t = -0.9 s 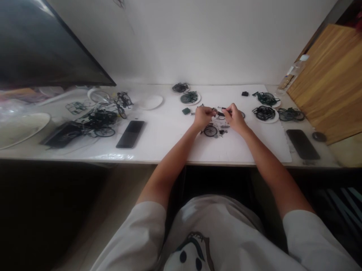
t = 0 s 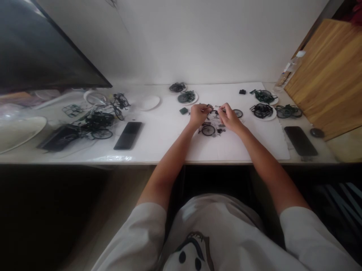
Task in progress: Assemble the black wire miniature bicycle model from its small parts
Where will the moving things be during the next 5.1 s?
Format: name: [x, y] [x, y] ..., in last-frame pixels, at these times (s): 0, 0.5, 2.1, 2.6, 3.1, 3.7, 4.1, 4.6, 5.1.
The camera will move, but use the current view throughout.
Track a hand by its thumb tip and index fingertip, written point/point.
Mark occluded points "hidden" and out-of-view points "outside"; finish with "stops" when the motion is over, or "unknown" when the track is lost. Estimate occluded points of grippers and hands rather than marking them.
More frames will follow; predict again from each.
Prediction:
left hand: [211, 109]/[212, 110] [211, 110]/[211, 111] [212, 112]/[209, 116] [211, 112]/[208, 117] [211, 110]/[208, 115] [211, 111]/[209, 115] [211, 110]/[209, 115] [211, 110]/[210, 115] [210, 109]/[211, 112]

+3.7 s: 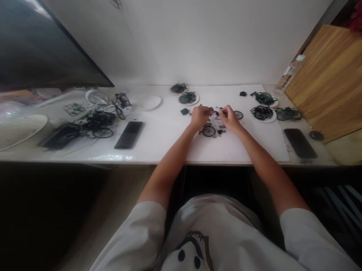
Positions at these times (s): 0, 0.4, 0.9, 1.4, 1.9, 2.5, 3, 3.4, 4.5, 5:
left hand: [211, 112]/[209, 116] [211, 111]/[210, 116] [211, 112]/[210, 116] [211, 110]/[211, 113] [211, 111]/[210, 115] [211, 112]/[210, 116] [209, 112]/[211, 114] [208, 109]/[212, 111] [207, 108]/[214, 107] [209, 107]/[213, 107]

